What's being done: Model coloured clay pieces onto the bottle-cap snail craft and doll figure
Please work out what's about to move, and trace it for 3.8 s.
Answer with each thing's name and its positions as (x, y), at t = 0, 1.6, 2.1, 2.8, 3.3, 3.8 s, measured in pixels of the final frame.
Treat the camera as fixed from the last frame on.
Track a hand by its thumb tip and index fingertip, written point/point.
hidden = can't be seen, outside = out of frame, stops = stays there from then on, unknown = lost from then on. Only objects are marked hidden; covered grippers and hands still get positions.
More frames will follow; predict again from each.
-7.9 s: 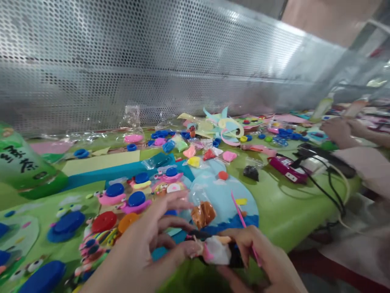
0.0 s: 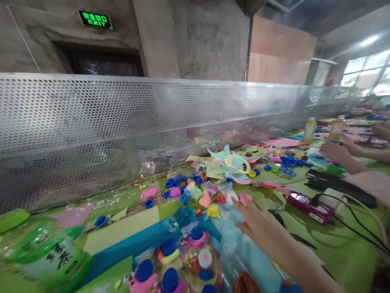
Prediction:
salmon-pink clay in clear bag: (205, 200) hidden (208, 192) (169, 237) outside outside

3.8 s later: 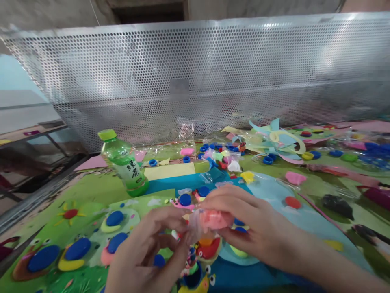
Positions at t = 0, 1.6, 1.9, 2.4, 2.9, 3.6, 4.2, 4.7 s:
salmon-pink clay in clear bag: (212, 220) (219, 208) (234, 179) (264, 161) (252, 169) stops
left hand: (187, 233)/(186, 227) (161, 217)/(174, 208) (180, 219)/(181, 217) (183, 225)/(177, 209) (183, 219)/(184, 208) (207, 246)/(198, 206) (203, 233)/(196, 201) (203, 236)/(196, 202)
right hand: (216, 232)/(199, 213) (212, 221)/(212, 197) (226, 184)/(227, 168) (256, 163)/(262, 157) (249, 160)/(254, 146) (211, 247)/(197, 239) (216, 233)/(202, 236) (218, 230)/(198, 229)

